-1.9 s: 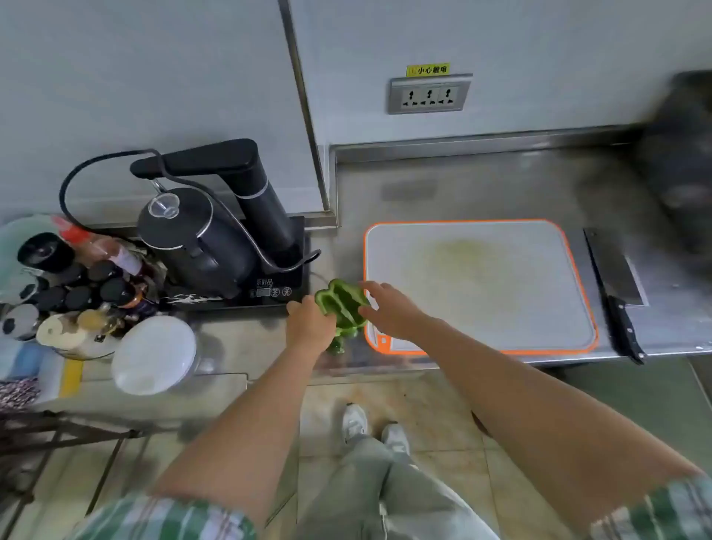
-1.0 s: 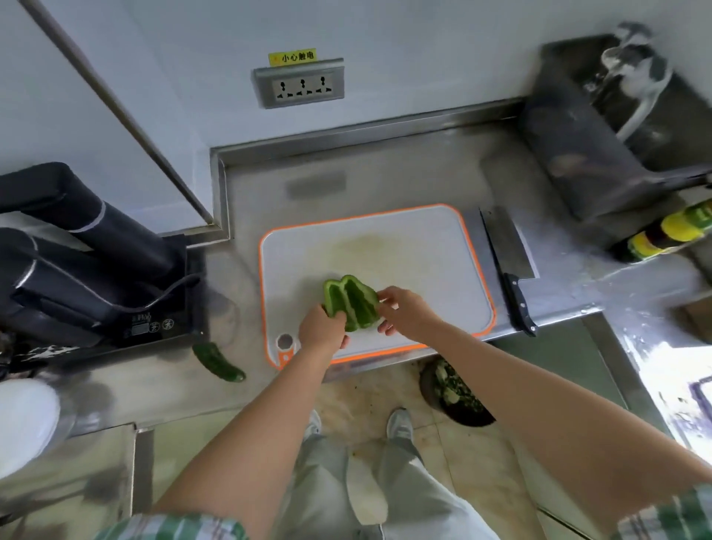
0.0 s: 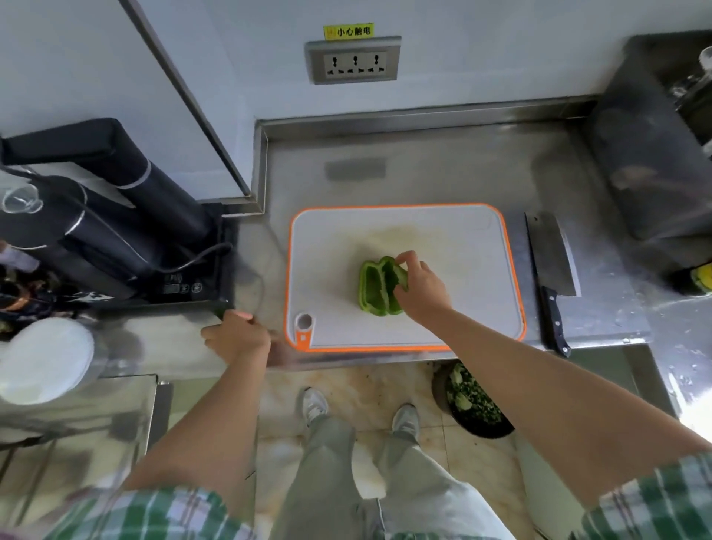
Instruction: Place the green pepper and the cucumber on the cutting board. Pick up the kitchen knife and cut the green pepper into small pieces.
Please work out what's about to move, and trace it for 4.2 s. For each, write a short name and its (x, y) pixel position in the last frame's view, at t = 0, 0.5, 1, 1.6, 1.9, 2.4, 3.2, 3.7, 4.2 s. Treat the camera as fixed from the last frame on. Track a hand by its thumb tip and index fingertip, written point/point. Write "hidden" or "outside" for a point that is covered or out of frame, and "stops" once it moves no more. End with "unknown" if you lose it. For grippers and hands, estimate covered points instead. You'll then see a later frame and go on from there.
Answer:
green bell pepper half: (383, 286) (385, 285) (385, 284) (388, 288) (391, 290) (386, 285) (386, 295) (386, 305) (394, 301)
small dark green cucumber: (295, 302) (348, 274) (337, 273) stops
black-handled kitchen cleaver: (552, 273) (552, 273) (553, 271) (434, 254) (423, 278) (407, 254) (408, 267) (421, 263) (427, 273)
left hand: (248, 325)/(245, 318) (362, 288)/(362, 286) (368, 291)/(351, 288) (376, 287)/(364, 280) (383, 291)/(372, 289) (380, 265)/(367, 266) (403, 305)/(360, 255) (403, 311)/(364, 272) (409, 291)/(370, 251)
right hand: (404, 282)/(399, 258) (404, 285)/(405, 266) (538, 319)/(549, 301) (455, 282)/(454, 282) (425, 312)/(438, 310) (426, 292)/(423, 287) (428, 295)/(422, 293) (440, 291)/(437, 290) (450, 301)/(444, 296)

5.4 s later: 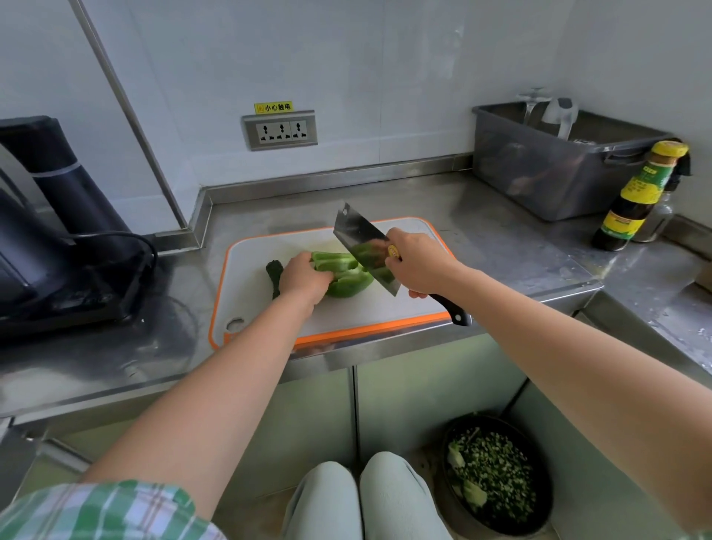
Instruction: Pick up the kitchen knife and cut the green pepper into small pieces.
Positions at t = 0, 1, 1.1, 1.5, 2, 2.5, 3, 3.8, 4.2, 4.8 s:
green bell pepper half: (343, 274) (338, 274) (339, 275) (327, 256) (330, 266) (338, 282) (333, 279) (328, 281) (315, 264) (295, 288)
black-handled kitchen cleaver: (373, 249) (360, 260) (359, 257) (375, 231) (361, 249) (359, 254) (350, 259) (335, 263) (341, 243) (382, 257)
left hand: (330, 275)/(331, 265) (330, 273)/(332, 260) (332, 277)/(331, 253) (319, 260)/(300, 256) (310, 259)/(304, 270) (322, 278)/(321, 282) (310, 281)/(311, 279) (306, 280)/(303, 272) (294, 255)/(288, 261) (279, 281)/(271, 287)
right hand: (396, 251)/(394, 253) (390, 277)/(383, 269) (387, 274)/(381, 267) (392, 241)/(393, 242) (382, 257)/(383, 259) (380, 260)/(379, 260) (379, 268)/(371, 265) (368, 291)/(360, 276) (364, 253)/(362, 251) (401, 277)/(397, 282)

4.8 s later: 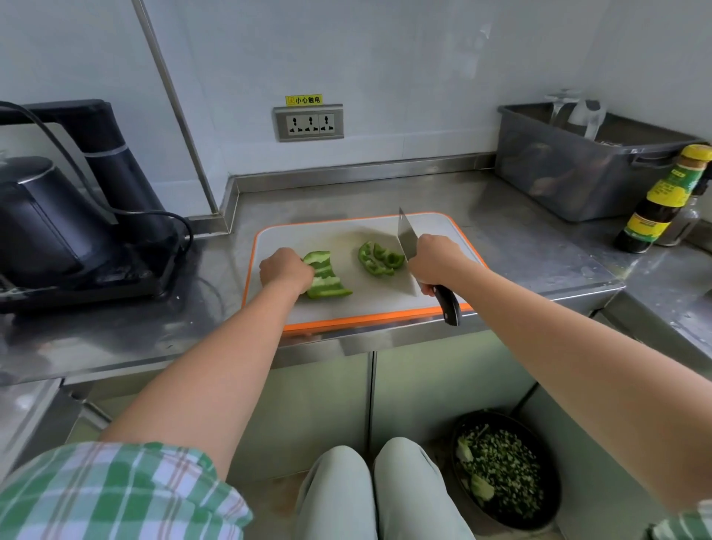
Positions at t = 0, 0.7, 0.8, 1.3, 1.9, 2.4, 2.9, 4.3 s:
green bell pepper half: (322, 275) (259, 264) (257, 263) (285, 247) (296, 254) (368, 258) (376, 266) (369, 255)
black-handled kitchen cleaver: (409, 247) (312, 247) (312, 250) (349, 236) (373, 246) (416, 242) (401, 245) (396, 250)
green pepper chunks: (380, 259) (298, 264) (294, 268) (308, 267) stops
left hand: (306, 267)/(298, 273) (249, 262)/(244, 263) (249, 261)/(242, 262) (276, 245)/(272, 247) (287, 237)/(273, 245) (355, 263)/(347, 229) (380, 288)/(363, 254) (386, 274)/(348, 225)
right hand: (427, 267)/(423, 272) (328, 275)/(324, 278) (330, 273)/(326, 269) (367, 246)/(360, 252) (397, 255)/(389, 256) (442, 255)/(430, 256) (426, 261)/(418, 260) (420, 255)/(415, 255)

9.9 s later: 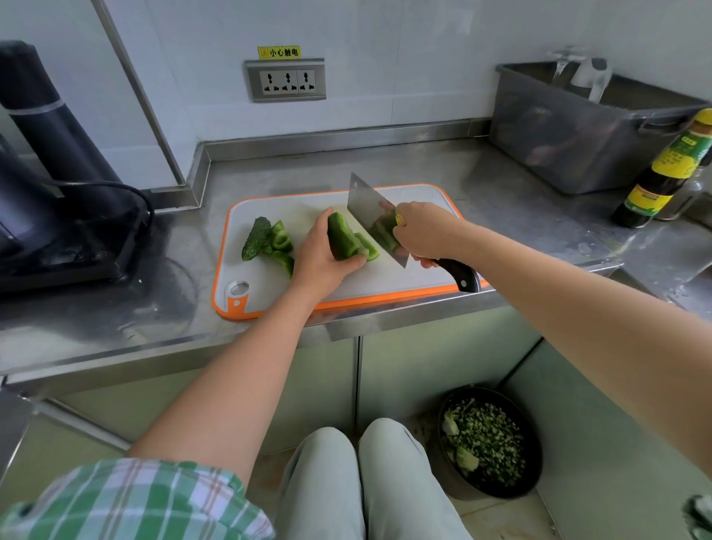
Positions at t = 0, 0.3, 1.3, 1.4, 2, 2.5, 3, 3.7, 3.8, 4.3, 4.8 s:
green bell pepper half: (345, 235) (345, 235) (344, 236) (343, 236) (340, 236) (311, 239) stops
black-handled kitchen cleaver: (379, 219) (375, 228) (379, 223) (375, 227) (369, 220) (424, 197) (414, 215) (402, 211) (401, 213) (396, 210) (390, 216)
left hand: (367, 256)/(334, 209) (367, 257)/(333, 210) (366, 258)/(335, 211) (366, 257)/(335, 211) (358, 258)/(327, 208) (374, 242)/(390, 213) (391, 239)/(379, 235) (378, 239)/(374, 243) stops
right hand: (411, 227)/(404, 230) (405, 239)/(401, 244) (408, 233)/(404, 237) (406, 236)/(403, 242) (396, 235)/(392, 236) (440, 212)/(435, 215) (434, 228)/(440, 232) (428, 220)/(426, 227) (430, 221)/(426, 228) (423, 219)/(420, 226) (415, 228)/(414, 234)

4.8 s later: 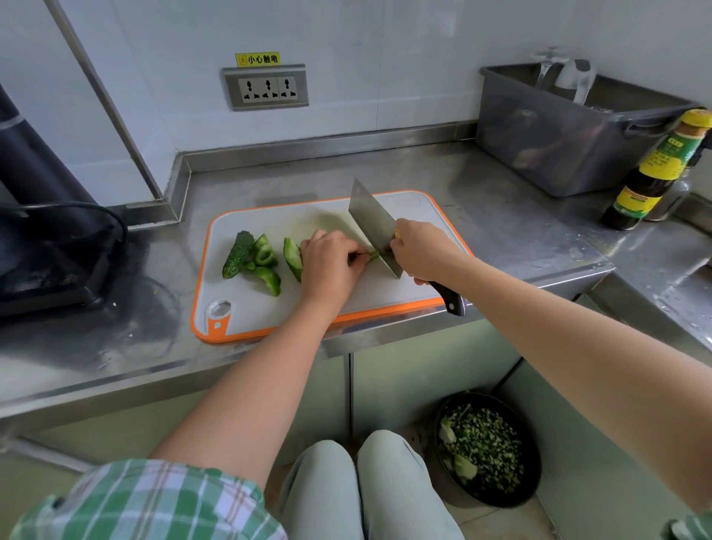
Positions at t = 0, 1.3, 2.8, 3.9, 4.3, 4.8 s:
right hand: (403, 239)/(402, 245) (404, 235)/(402, 242) (406, 247)/(397, 253) (400, 249)/(397, 257) (409, 244)/(399, 249) (421, 233)/(417, 238)

